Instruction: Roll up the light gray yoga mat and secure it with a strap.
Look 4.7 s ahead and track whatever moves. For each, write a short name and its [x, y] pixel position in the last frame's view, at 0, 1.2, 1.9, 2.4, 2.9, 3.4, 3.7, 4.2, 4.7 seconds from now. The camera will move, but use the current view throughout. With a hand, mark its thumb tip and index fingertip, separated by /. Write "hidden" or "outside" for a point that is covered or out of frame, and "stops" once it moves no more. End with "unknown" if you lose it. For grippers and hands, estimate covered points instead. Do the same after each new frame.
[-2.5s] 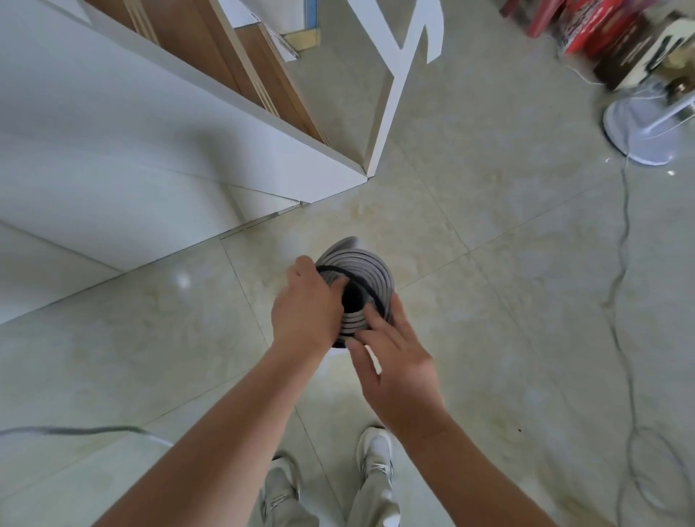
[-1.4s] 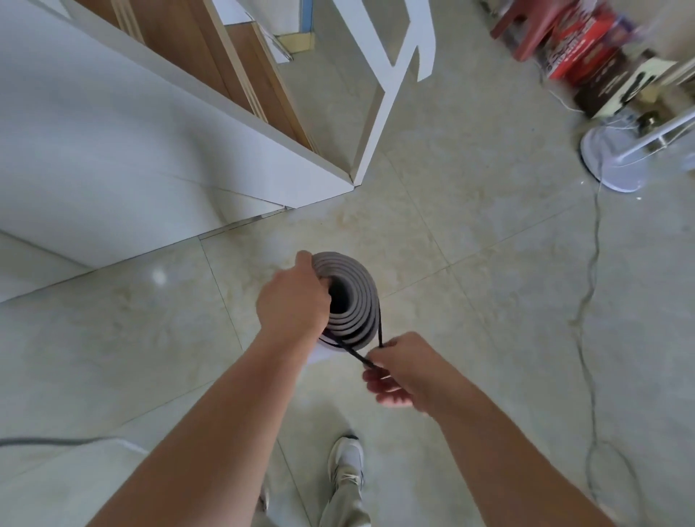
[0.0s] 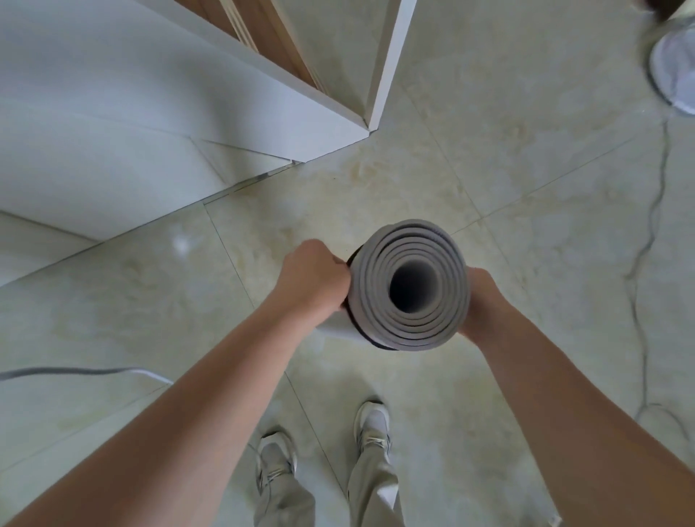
light gray rolled yoga mat: [397, 291] [441, 247] [464, 277] [458, 260] [461, 257] [463, 268] [306, 199] hidden hidden
black elastic strap: [361, 330] [393, 308] [417, 312] [417, 312] [417, 312] [399, 316] [282, 328] hidden hidden
left hand: [335, 277]/[340, 290] [367, 274]/[382, 264] [449, 238]/[453, 258] [429, 218]/[424, 248] [469, 194]/[470, 212] [496, 236]/[449, 227] [258, 148]/[189, 106] unknown
right hand: [432, 285]/[429, 279] [447, 303]/[438, 289] [491, 245]/[504, 192] [478, 227]/[486, 180] [482, 210]/[512, 174] [491, 261]/[496, 258] [384, 156]/[412, 159] unknown

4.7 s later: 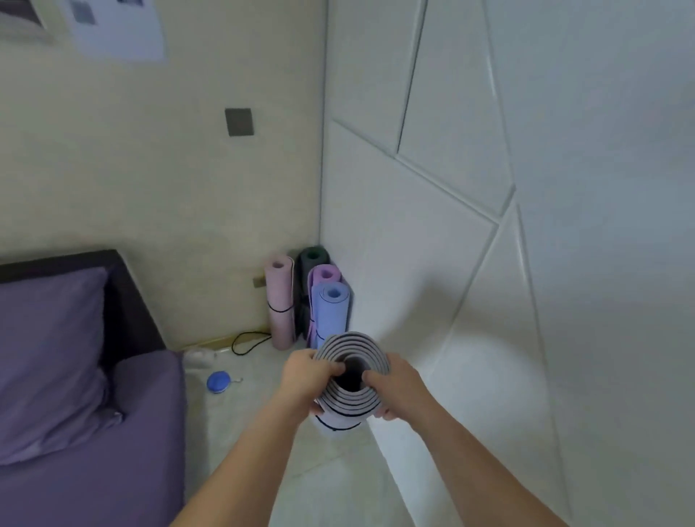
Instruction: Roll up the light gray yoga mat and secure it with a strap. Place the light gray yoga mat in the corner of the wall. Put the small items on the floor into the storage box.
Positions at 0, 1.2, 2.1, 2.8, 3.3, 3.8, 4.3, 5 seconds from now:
light gray rolled yoga mat: [347, 382] [292, 284] [281, 287] stops
black elastic strap: [336, 428] [295, 318] [284, 315] stops
round blue plastic case: [218, 381] [218, 381] [218, 381] [218, 381] [218, 381] [220, 381] [208, 332] [88, 263]
translucent container with purple handle: [199, 358] [199, 358] [199, 358] [199, 358] [199, 358] [196, 355] [210, 303] [122, 226]
left hand: [341, 370]/[336, 368] [286, 274]/[279, 277] [277, 282]/[274, 295] [249, 308]/[251, 312] [214, 368]/[203, 372] [227, 376]/[212, 378] [205, 323]/[199, 334] [85, 255]/[83, 261]
right hand: [365, 377]/[369, 369] [297, 277]/[301, 278] [269, 279]/[274, 283] [252, 295]/[252, 294] [217, 353]/[216, 347] [197, 361]/[200, 348] [206, 306]/[209, 294] [117, 230]/[128, 210]

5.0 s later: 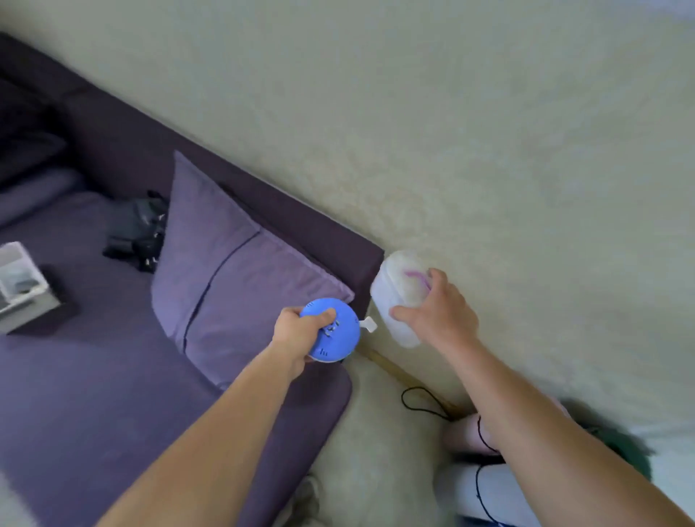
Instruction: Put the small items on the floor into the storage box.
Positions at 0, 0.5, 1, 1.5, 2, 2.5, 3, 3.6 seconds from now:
round blue plastic case: [330, 329] outside outside outside outside outside outside [3, 303]
translucent container with purple handle: [402, 297] [96, 312] outside outside outside outside stops
left hand: [336, 315]/[328, 322] outside outside outside outside outside outside outside/[7, 305]
right hand: [391, 310]/[427, 278] [70, 331]/[136, 273] outside outside outside outside/[9, 254] outside/[10, 275] [4, 286]/[27, 287]

